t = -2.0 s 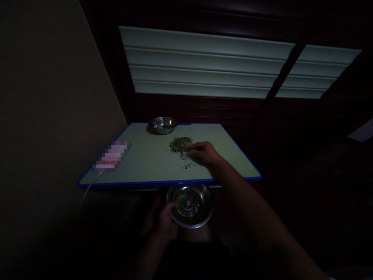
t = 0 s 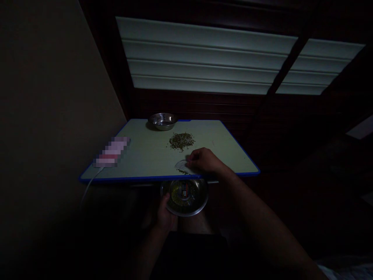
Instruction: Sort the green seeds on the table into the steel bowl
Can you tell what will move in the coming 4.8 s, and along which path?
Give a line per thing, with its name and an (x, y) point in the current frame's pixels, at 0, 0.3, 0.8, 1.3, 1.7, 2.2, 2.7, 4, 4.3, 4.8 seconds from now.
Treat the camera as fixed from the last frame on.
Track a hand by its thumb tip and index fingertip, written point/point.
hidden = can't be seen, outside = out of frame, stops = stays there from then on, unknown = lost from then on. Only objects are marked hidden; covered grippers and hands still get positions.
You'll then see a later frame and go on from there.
clear plastic scraper: (182, 165) (180, 169) (175, 168) (174, 170) (189, 142) (189, 142) (190, 142) (188, 146) (187, 149) (189, 146)
left hand: (168, 191)/(171, 185) (166, 190)/(170, 183) (163, 190)/(166, 184) (164, 190)/(167, 185) (177, 194)/(178, 190) (177, 193)/(177, 189) stops
right hand: (187, 166)/(189, 164) (186, 170)/(188, 167) (181, 169)/(183, 166) (183, 170)/(183, 164) (194, 141)/(194, 141) (195, 142)/(194, 142) (197, 143)/(194, 142) (193, 146)/(191, 146) (192, 146)/(192, 146) (195, 145)/(194, 146)

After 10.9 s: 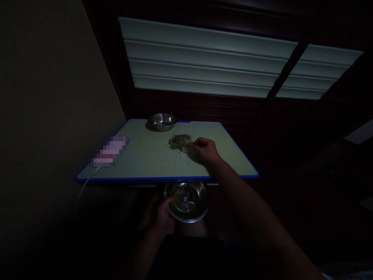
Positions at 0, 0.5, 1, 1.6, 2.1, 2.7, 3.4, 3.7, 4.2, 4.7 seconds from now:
clear plastic scraper: (189, 147) (188, 145) (186, 149) (188, 144) (187, 145) (187, 148) (185, 148) (185, 147) (184, 149) (182, 151)
right hand: (194, 146)/(193, 147) (192, 148)/(192, 149) (191, 150)/(192, 151) (193, 146)/(193, 146) (193, 147)/(192, 147) (191, 148)/(192, 149) (190, 148)/(189, 148) (189, 148)/(189, 149) stops

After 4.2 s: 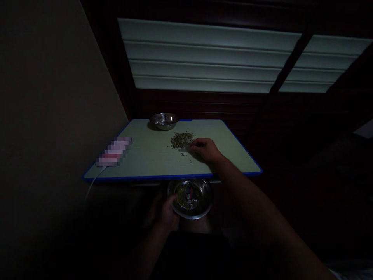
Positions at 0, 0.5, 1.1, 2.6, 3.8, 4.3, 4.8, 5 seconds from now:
clear plastic scraper: (186, 148) (185, 149) (184, 151) (187, 157) (181, 155) (192, 141) (190, 143) (189, 144)
right hand: (191, 148)/(190, 147) (190, 149)/(190, 148) (190, 150)/(188, 148) (193, 158)/(192, 153) (190, 156)/(191, 152) (198, 143)/(195, 142) (195, 146)/(191, 145) (194, 147)/(191, 146)

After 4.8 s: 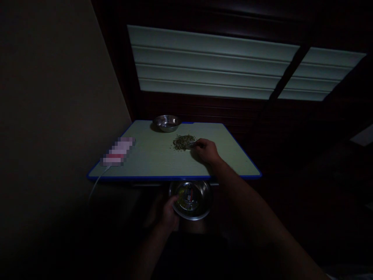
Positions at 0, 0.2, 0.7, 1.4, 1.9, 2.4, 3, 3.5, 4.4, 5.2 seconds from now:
clear plastic scraper: (192, 145) (190, 146) (190, 145) (191, 145) (192, 145) (190, 147) (189, 148) (190, 149) (186, 155) (183, 169)
right hand: (196, 148)/(193, 147) (195, 149)/(192, 148) (195, 148)/(191, 147) (196, 148)/(192, 147) (195, 147)/(193, 148) (195, 148)/(193, 148) (195, 149)/(192, 149) (195, 149)/(192, 149) (191, 155)/(189, 153) (190, 171)/(188, 168)

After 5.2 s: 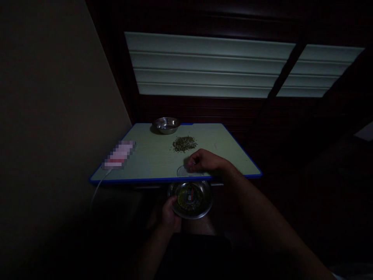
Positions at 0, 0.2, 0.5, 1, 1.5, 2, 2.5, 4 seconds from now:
clear plastic scraper: (184, 170) (184, 171) (183, 155) (191, 151) (196, 147) (203, 142) (201, 149) (212, 144)
right hand: (190, 173)/(188, 169) (191, 173)/(189, 169) (191, 153)/(192, 152) (195, 150)/(197, 152) (200, 148)/(200, 149) (208, 143)/(209, 145) (204, 148)/(204, 150) (213, 145)/(214, 145)

